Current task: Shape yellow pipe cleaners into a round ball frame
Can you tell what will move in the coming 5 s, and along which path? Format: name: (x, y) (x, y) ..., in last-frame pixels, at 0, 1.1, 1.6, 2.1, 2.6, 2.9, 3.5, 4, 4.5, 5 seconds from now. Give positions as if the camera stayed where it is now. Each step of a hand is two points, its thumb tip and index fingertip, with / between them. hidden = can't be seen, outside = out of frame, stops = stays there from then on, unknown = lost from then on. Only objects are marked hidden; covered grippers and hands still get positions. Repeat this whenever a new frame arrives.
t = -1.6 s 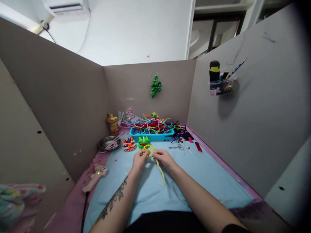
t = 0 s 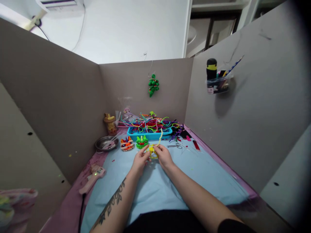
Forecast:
right hand: (154, 147)/(155, 148) (154, 149)/(154, 150) (151, 152)/(152, 151) (150, 151)/(151, 153) (151, 151)/(151, 153) (152, 150)/(151, 151) (164, 143)/(162, 143) (162, 145)/(161, 143) (166, 143)/(161, 141) (158, 146)/(159, 147)

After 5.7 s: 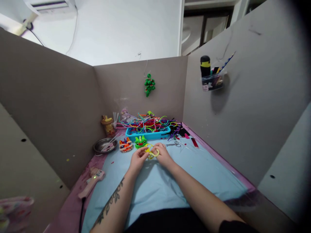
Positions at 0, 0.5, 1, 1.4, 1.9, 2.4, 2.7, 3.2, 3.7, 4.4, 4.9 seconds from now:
yellow pipe cleaner ball frame: (151, 153) (150, 149) (148, 149) (146, 152) (150, 153) (150, 153) (150, 153) (144, 151) (145, 151) (149, 152) (150, 152)
right hand: (153, 150)/(152, 153) (155, 151)/(153, 142) (148, 156)/(146, 157) (148, 161)/(146, 158) (152, 151)/(150, 151) (152, 151)/(150, 151) (153, 150)/(151, 150) (149, 157)/(147, 157) (152, 152)/(151, 143) (151, 151)/(152, 151) (150, 151)/(152, 153)

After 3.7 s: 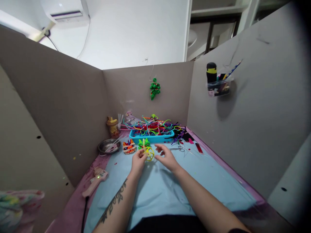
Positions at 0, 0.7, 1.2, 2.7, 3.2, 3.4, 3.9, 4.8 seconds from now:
yellow pipe cleaner ball frame: (149, 153) (152, 155) (153, 155) (154, 153) (153, 155) (154, 156) (155, 157) (155, 161)
left hand: (149, 154)/(147, 150) (152, 155)/(149, 150) (153, 156)/(151, 152) (153, 155)/(151, 149) (153, 156)/(150, 149) (153, 156)/(152, 151) (154, 157)/(154, 152) (155, 160)/(154, 155)
right hand: (155, 155)/(155, 146) (154, 154)/(155, 154) (153, 154)/(155, 156) (156, 150)/(156, 152) (154, 152)/(155, 154) (155, 151)/(155, 154) (156, 152)/(155, 155) (161, 151)/(156, 151)

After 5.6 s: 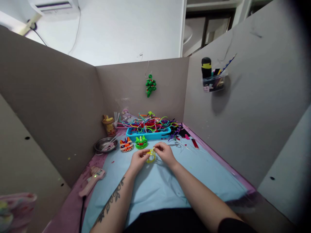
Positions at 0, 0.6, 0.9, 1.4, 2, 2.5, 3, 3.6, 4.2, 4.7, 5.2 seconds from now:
yellow pipe cleaner ball frame: (151, 156) (150, 153) (151, 155) (152, 154) (149, 152) (148, 152) (149, 153) (149, 153) (150, 153) (143, 151) (148, 150)
left hand: (150, 155)/(150, 150) (148, 152)/(148, 148) (149, 153)/(148, 149) (150, 155)/(150, 151) (147, 151)/(146, 147) (147, 151)/(145, 147) (147, 151)/(146, 147) (149, 154)/(148, 149) (149, 154)/(148, 149) (142, 150)/(140, 146) (145, 150)/(144, 146)
right hand: (155, 149)/(154, 149) (153, 152)/(153, 152) (155, 149)/(154, 145) (154, 149)/(154, 150) (151, 158)/(150, 151) (150, 153)/(151, 154) (152, 152)/(150, 150) (152, 151)/(150, 151) (152, 150)/(151, 150) (151, 154)/(150, 156) (150, 154)/(150, 146)

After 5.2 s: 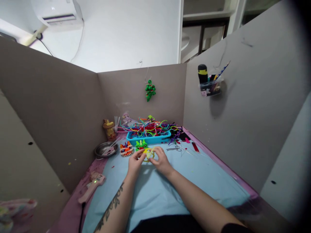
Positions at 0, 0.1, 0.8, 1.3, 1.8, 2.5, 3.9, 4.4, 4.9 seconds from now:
yellow pipe cleaner ball frame: (149, 155) (150, 156) (151, 156) (150, 157) (150, 157) (152, 161) (149, 156) stops
left hand: (145, 154)/(144, 150) (147, 155)/(146, 151) (150, 158)/(148, 155) (149, 156)/(147, 153) (149, 157)/(146, 154) (149, 159)/(148, 154) (149, 156)/(143, 151) stops
right hand: (150, 159)/(150, 150) (152, 156)/(150, 153) (152, 154)/(153, 157) (153, 154)/(153, 156) (154, 154)/(153, 154) (152, 154)/(153, 158) (157, 154)/(155, 154) (155, 153)/(153, 153) (153, 156)/(153, 158)

